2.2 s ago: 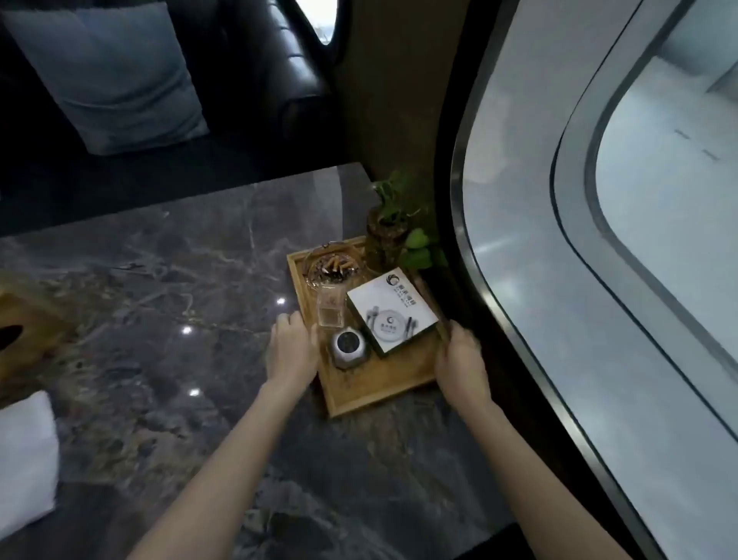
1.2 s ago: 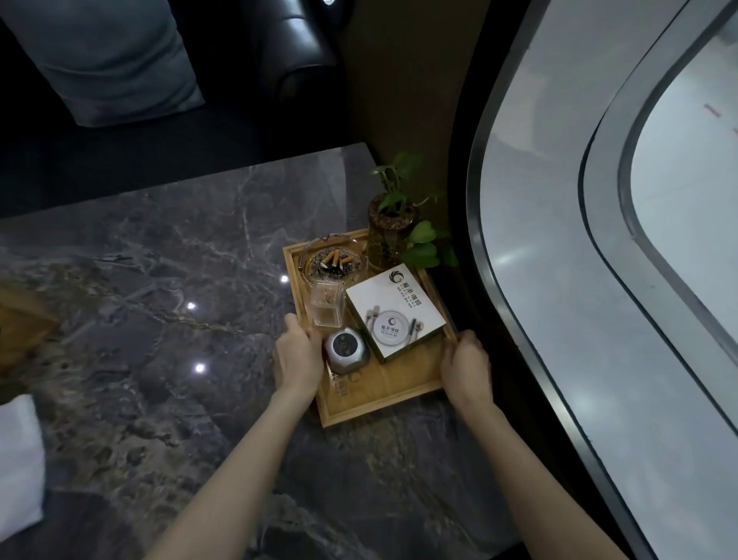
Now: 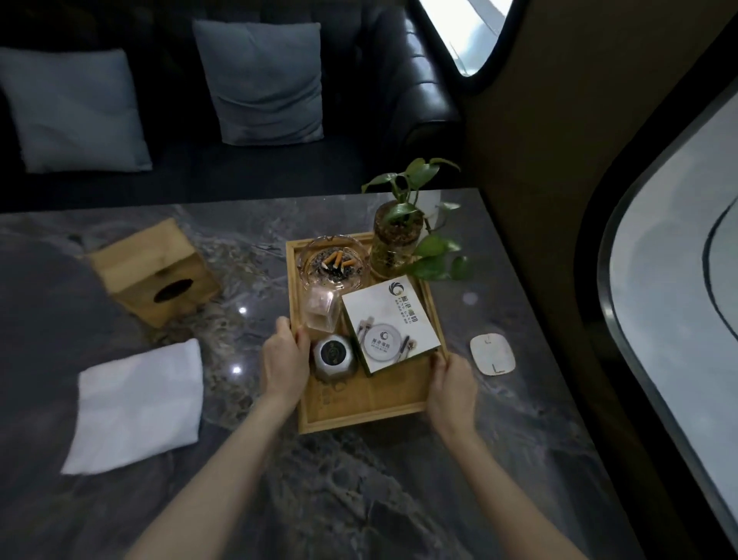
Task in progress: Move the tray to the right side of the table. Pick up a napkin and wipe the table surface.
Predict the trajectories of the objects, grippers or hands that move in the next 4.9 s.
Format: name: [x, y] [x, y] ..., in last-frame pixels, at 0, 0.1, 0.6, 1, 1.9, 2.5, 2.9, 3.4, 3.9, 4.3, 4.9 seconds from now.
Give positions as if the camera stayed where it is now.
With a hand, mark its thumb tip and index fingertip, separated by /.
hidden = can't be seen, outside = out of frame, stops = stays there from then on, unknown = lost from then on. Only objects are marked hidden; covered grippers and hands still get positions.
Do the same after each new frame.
wooden serving tray with items: [363, 333] [363, 336] [300, 369] stops
white cloth napkin: [138, 406] [138, 406] [138, 406] [138, 406] [138, 406] [138, 406] [138, 406] [153, 408] [165, 409] [191, 372] [386, 348]
left hand: [299, 323]/[301, 331] [295, 329]/[295, 338] [232, 366]/[231, 373] [235, 368]/[230, 378] [243, 371]/[236, 387] [193, 369]/[196, 384] [120, 420]/[83, 411] [132, 436]/[78, 430] [129, 430]/[125, 420] [140, 383]/[143, 369] [371, 350]/[375, 326]
right hand: [443, 353]/[438, 364] [438, 357]/[433, 368] [374, 387]/[370, 400] [371, 392]/[368, 406] [374, 393]/[383, 410] [288, 338]/[286, 338] [164, 344]/[163, 323] [178, 380]/[171, 348] [171, 385]/[165, 380] [204, 356]/[195, 346] [428, 359]/[387, 359]

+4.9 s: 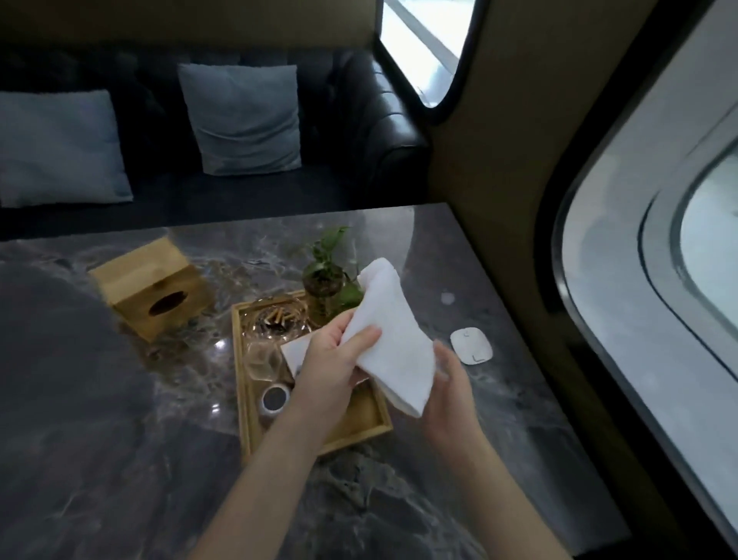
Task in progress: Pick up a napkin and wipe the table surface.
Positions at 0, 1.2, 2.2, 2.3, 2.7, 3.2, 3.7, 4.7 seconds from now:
white cloth napkin: [390, 337] [494, 270] [464, 272] [463, 272] [446, 295] [450, 303] [467, 285] [476, 306]
left hand: [382, 324]/[384, 306] [432, 355]/[413, 335] [423, 345]/[407, 324] [421, 347]/[406, 325] [423, 336]/[406, 311] [425, 337]/[407, 315] [424, 338]/[405, 319] [430, 316]/[422, 319]
right hand: [429, 338]/[392, 343] [477, 271]/[468, 286] [437, 282]/[448, 257] [433, 283]/[446, 259] [417, 307]/[424, 284] [426, 322]/[426, 295] [444, 294]/[450, 271] [484, 294]/[471, 294]

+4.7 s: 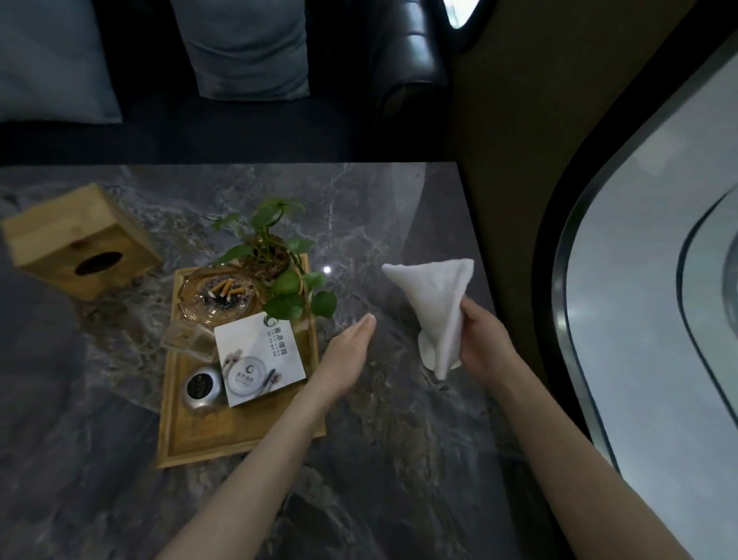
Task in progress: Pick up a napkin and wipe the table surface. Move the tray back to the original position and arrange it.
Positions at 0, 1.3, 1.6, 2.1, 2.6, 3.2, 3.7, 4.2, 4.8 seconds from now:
white cloth napkin: [438, 306] [102, 400] [107, 390] [132, 395] [130, 394] [101, 399] stops
left hand: [375, 315]/[375, 311] outside [13, 407]/[21, 375] [48, 418]/[33, 393] [52, 425]/[43, 392] [147, 366]/[161, 361] [178, 364]/[176, 369] [175, 361]/[166, 370] [166, 360]/[170, 366]
right hand: [450, 294]/[432, 292] [103, 404]/[103, 379] [97, 383]/[99, 363] [136, 395]/[151, 357] [131, 416]/[137, 376] [287, 375]/[276, 366] [312, 389]/[320, 379] [313, 389]/[314, 391] [312, 383]/[317, 389]

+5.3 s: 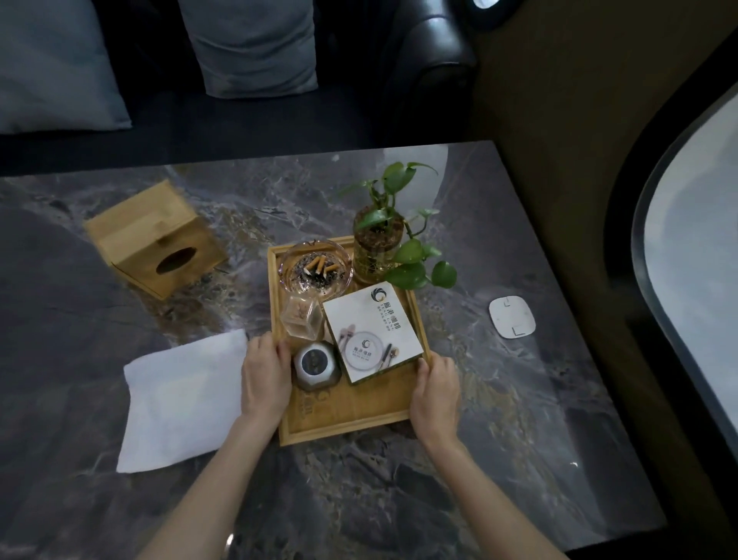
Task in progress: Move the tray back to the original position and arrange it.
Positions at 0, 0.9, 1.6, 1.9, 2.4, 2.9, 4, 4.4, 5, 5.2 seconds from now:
wooden serving tray with items: [347, 337] [488, 311] [491, 319] [490, 319] [491, 315] [504, 314] [516, 280] [516, 276] [514, 269] [514, 270]
left hand: [279, 338]/[282, 348] [439, 307]/[435, 317] [449, 309]/[442, 318] [450, 311]/[439, 322] [460, 321]/[445, 319] [502, 425]/[468, 378] [509, 381]/[490, 336] [511, 377]/[490, 330] [511, 368]/[487, 322] [510, 368]/[487, 323]
right hand: [425, 358]/[419, 357] [581, 333]/[573, 335] [579, 340]/[570, 339] [574, 345]/[567, 340] [579, 351]/[579, 322] [540, 417]/[548, 380] [555, 379]/[560, 339] [557, 375]/[561, 334] [550, 366]/[559, 326] [552, 363]/[555, 325]

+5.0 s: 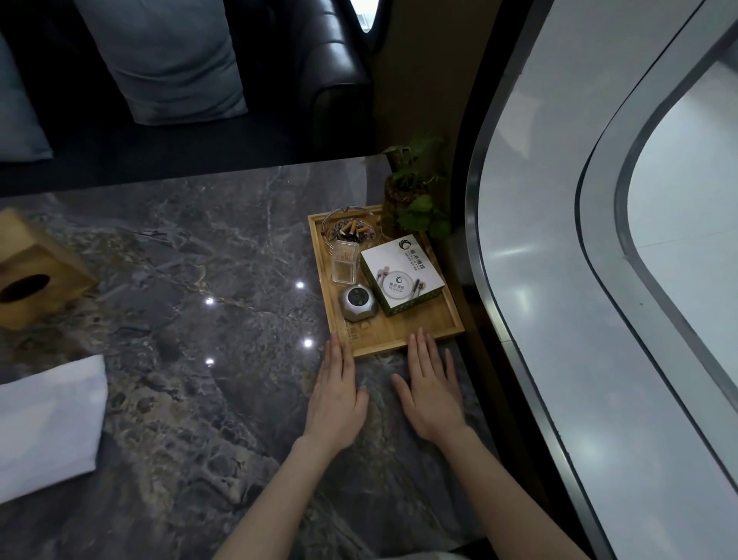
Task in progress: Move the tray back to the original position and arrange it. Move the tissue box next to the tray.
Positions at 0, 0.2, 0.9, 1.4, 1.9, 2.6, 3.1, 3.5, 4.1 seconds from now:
wooden tissue box: [37, 269] [37, 269] [37, 269] [37, 269] [35, 272] [45, 280] [100, 281] [254, 336] [403, 383]
left hand: [366, 378]/[343, 333] [366, 378]/[343, 334] [258, 344]/[264, 344] outside outside outside [20, 320]/outside [208, 385]/[179, 314] [401, 452]/[353, 369]
right hand: [396, 373]/[415, 333] [397, 371]/[414, 332] [297, 349]/[310, 347] [85, 254]/[100, 230] [17, 230]/[52, 223] [33, 236]/[40, 245] [70, 225]/[70, 243] [255, 282]/[246, 281] [461, 368]/[439, 361]

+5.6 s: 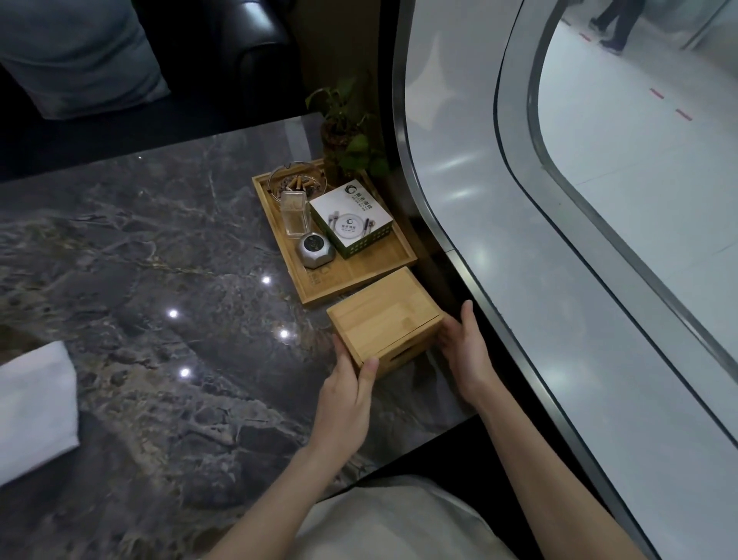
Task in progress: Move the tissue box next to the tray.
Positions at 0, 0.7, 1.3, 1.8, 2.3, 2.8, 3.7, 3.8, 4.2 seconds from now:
wooden tissue box: [386, 320] [375, 319] [384, 321] [378, 322] [381, 319] [382, 318] [395, 297] [397, 293] [403, 287]
left hand: [375, 358]/[351, 324] [334, 280]/[337, 306] [343, 301]/[346, 314] [352, 316]/[346, 306] [353, 345]/[335, 300] [355, 344]/[334, 300] [373, 321]/[349, 280] [373, 316]/[350, 276] [384, 312]/[357, 272]
right hand: [462, 301]/[415, 304] [434, 274]/[390, 294] [438, 272]/[395, 296] [409, 295]/[412, 286] [377, 363]/[400, 326] [373, 357]/[404, 320] [388, 334]/[418, 301] [390, 329]/[419, 296] [400, 321]/[427, 290]

